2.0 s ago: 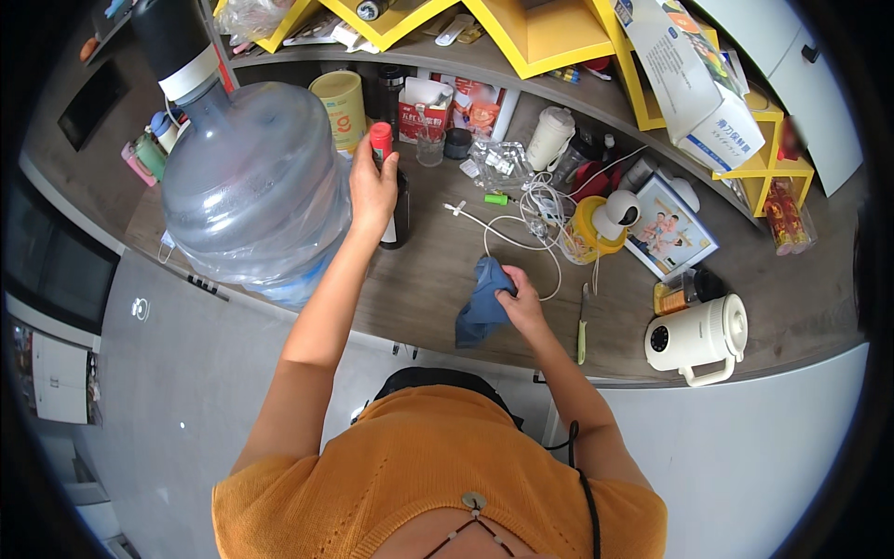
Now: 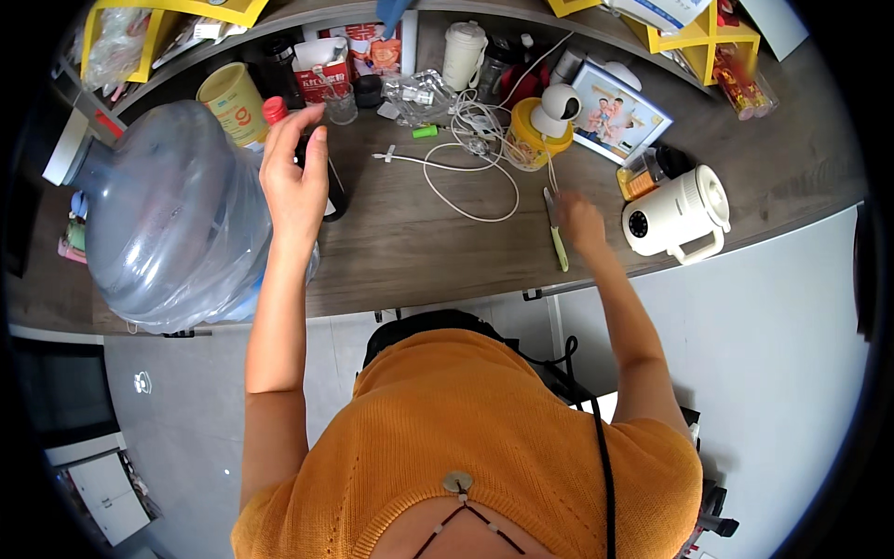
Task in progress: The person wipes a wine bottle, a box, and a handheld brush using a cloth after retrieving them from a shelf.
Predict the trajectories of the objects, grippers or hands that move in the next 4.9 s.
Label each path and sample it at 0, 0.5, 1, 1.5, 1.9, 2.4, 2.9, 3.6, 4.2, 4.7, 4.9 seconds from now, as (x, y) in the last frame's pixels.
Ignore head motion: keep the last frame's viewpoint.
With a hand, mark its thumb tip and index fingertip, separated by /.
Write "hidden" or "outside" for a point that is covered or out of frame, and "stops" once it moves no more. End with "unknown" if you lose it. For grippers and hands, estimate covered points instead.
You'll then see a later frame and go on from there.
blue cloth: (393, 14) (393, 14) (393, 14) (393, 14) outside outside outside outside outside outside outside
green-handled knife: (555, 231) (556, 222) (480, 42) outside outside outside outside outside outside hidden hidden
left hand: (321, 129)/(320, 108) (356, 165)/(355, 149) (338, 150)/(338, 131) unknown
right hand: (558, 207)/(561, 197) (561, 241)/(568, 238) (514, 110)/(508, 63) (476, 29)/outside (460, 6)/outside outside outside outside outside outside outside

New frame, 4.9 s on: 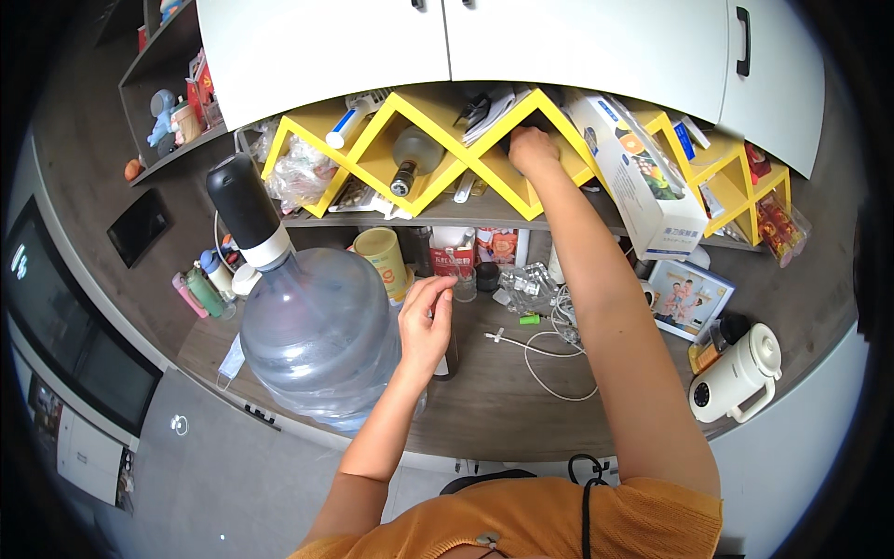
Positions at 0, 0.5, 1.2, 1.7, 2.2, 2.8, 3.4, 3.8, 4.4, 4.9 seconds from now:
blue cloth: (514, 165) (521, 159) (525, 190) (521, 176) (520, 175) (513, 164) (522, 159) (516, 164) (530, 149) (530, 146)
green-handled knife: hidden hidden (549, 202) (547, 190) (545, 180) (529, 180) (535, 178) (530, 168) hidden hidden
left hand: (449, 292)/(452, 281) (442, 296)/(445, 284) (462, 315)/(465, 302) (492, 304)/(497, 293) (493, 304)/(500, 295) (485, 337)/(490, 327) (485, 262)/(480, 236) (477, 181)/(473, 147) stops
right hand: (522, 146)/(520, 140) (535, 159)/(535, 159) (548, 213)/(556, 197) (546, 192)/(539, 185) (558, 189)/(555, 176) (539, 186)/(539, 177) (541, 180)/(547, 181) (543, 175)/(541, 167) (535, 169)/(542, 173) (535, 165)/(543, 168)

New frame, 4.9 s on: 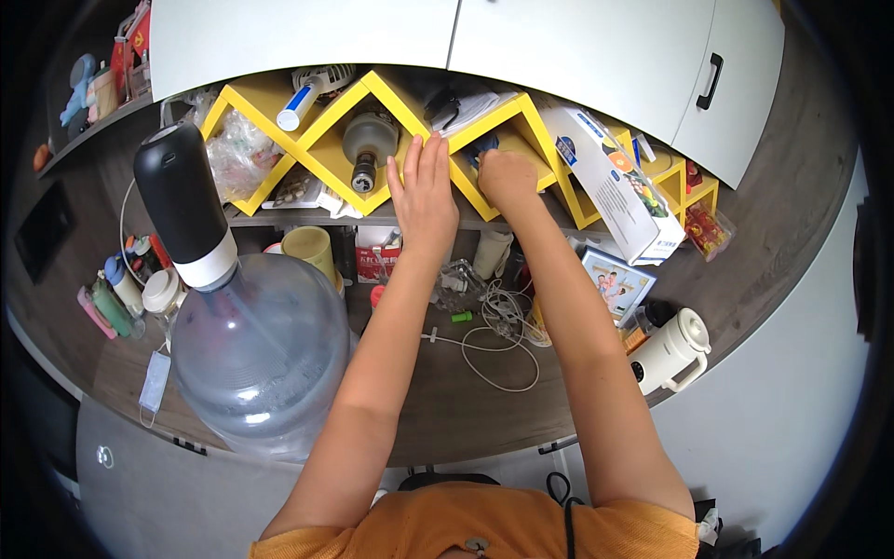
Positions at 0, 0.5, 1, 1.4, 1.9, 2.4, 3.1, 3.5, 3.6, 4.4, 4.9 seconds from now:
blue cloth: (482, 145) (499, 138) (505, 155) (498, 168) (483, 159) (491, 180) (484, 156) (507, 161) (507, 167) (500, 181) (502, 183)
green-handled knife: hidden hidden (526, 172) (536, 193) (497, 152) (496, 188) (513, 173) (521, 165) (525, 168) (518, 165) (528, 216)
right hand: (484, 165)/(490, 168) (500, 163)/(501, 165) (539, 191)/(539, 189) (555, 219)/(555, 204) (501, 161)/(507, 161) (505, 197)/(514, 208) (495, 182)/(495, 184) (524, 193)/(522, 192) (533, 197)/(532, 196) (524, 187)/(522, 173) (551, 237)/(544, 220)

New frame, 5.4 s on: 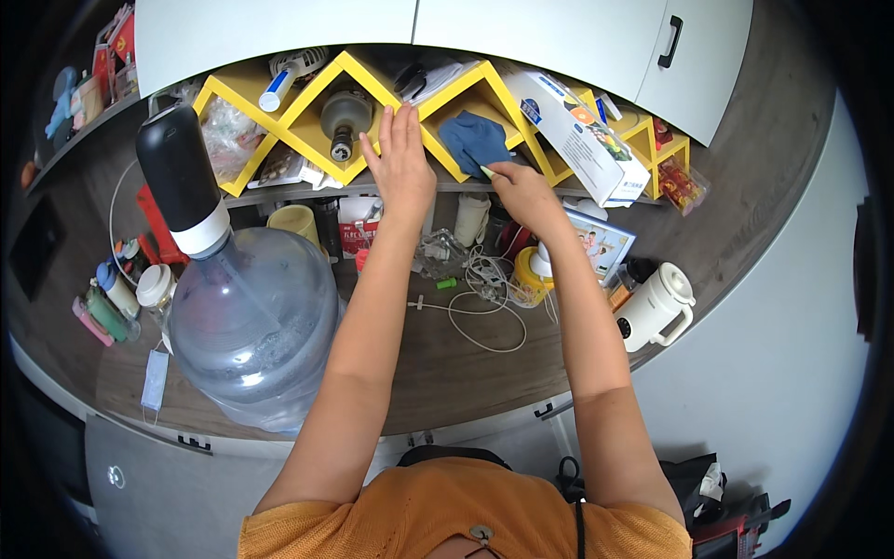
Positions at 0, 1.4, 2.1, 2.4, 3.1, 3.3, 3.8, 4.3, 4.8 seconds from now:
blue cloth: (474, 141) (473, 129) (454, 133) (457, 143) (451, 134) (450, 134) (460, 158) (460, 162) (499, 343)
green-handled knife: (487, 172) (497, 146) (468, 125) (470, 159) (478, 173) (481, 177) (487, 186) (493, 232) (528, 343)
left hand: (408, 150)/(413, 110) (406, 152)/(412, 111) (408, 150)/(413, 111) (401, 151)/(411, 111) (405, 152)/(411, 114) (404, 153)/(413, 113) (405, 157)/(413, 114) (434, 205)/(438, 189) (484, 334)/(495, 323)
right hand: (498, 177)/(493, 171) (510, 151)/(494, 148) (472, 140)/(464, 143) (479, 168)/(482, 168) (470, 130)/(472, 133) (465, 128)/(466, 132) (490, 197)/(492, 185) (497, 250)/(497, 224) (538, 354)/(533, 337)

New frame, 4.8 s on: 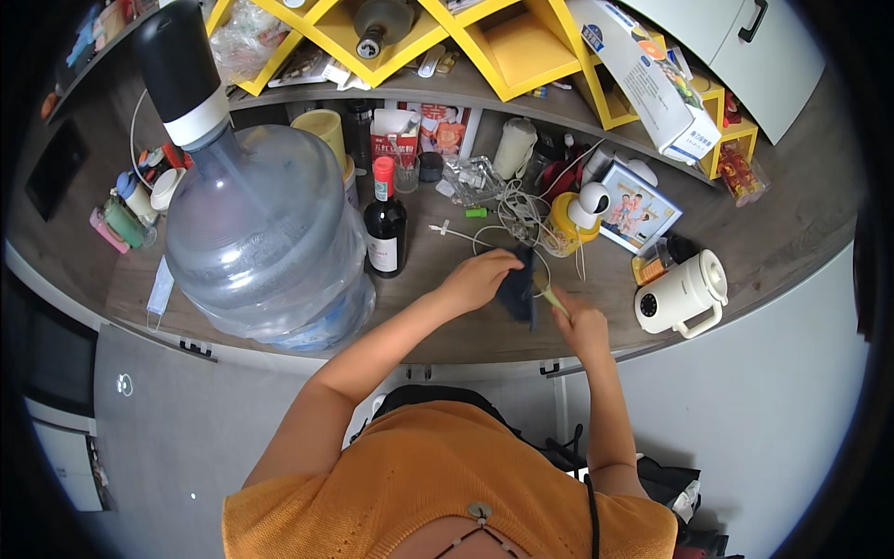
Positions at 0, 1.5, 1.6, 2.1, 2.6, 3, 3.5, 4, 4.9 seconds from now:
blue cloth: (518, 286) (498, 297) stops
green-handled knife: (549, 293) hidden hidden hidden (532, 300) stops
red-capped wine bottle: (384, 228) (384, 228) (384, 228) (373, 227) (423, 257) (450, 282) (503, 243) (570, 183) (574, 100)
left hand: (505, 273)/(519, 263) (400, 288)/(400, 279) (403, 286)/(403, 279) (391, 270)/(398, 272) (397, 271)/(413, 276) (417, 272)/(428, 276) (464, 242)/(466, 228) (521, 191)/(500, 145) (527, 94)/(516, 76)
right hand: (557, 308)/(556, 288) (424, 199)/(431, 167) (397, 179)/(411, 147) (378, 180)/(370, 166) (470, 239)/(463, 225) (491, 311)/(498, 318) (538, 318)/(533, 321) (596, 309)/(574, 293) (603, 193)/(588, 203)

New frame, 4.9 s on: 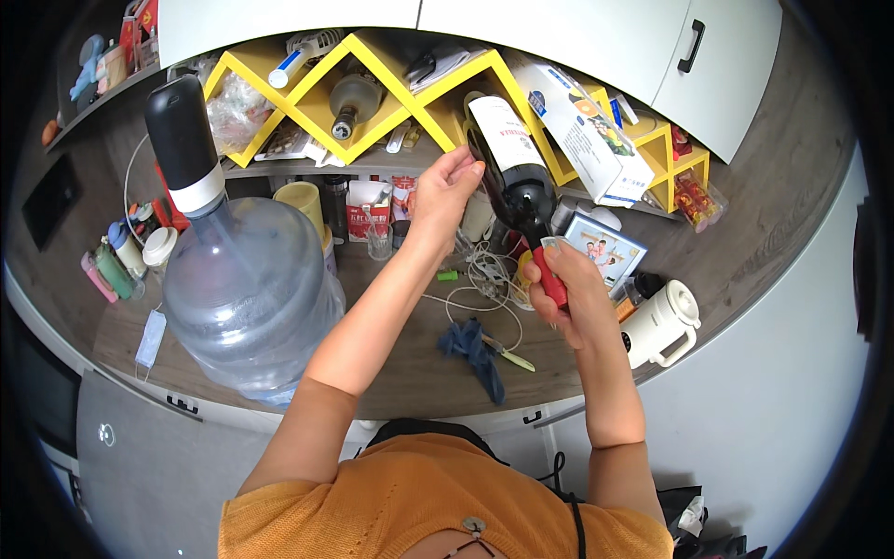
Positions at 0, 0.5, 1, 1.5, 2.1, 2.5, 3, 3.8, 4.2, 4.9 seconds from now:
red-capped wine bottle: (513, 170) (490, 137) (478, 121) (470, 117) (470, 116) (467, 108) stops
long white cling-film box: (584, 133) (584, 133) (584, 133) (584, 133) (584, 133) (584, 133) (584, 133) (582, 142) (613, 239) (466, 390)
left hand: (481, 164)/(472, 147) (461, 141)/(453, 130) (466, 149)/(454, 132) (461, 144)/(454, 129) (437, 141)/(432, 130) (435, 155)/(432, 146) (434, 176)/(433, 166) (456, 216)/(458, 205) (473, 268)/(476, 255) (413, 389)/(414, 378)
right hand: (550, 247)/(538, 257) (516, 180)/(508, 193) (495, 154)/(489, 166) (483, 137)/(471, 155) (490, 164)/(506, 166) (480, 141)/(500, 151) (569, 182)/(552, 185) (638, 182)/(609, 166) (680, 329)/(653, 290) (542, 417)/(518, 398)

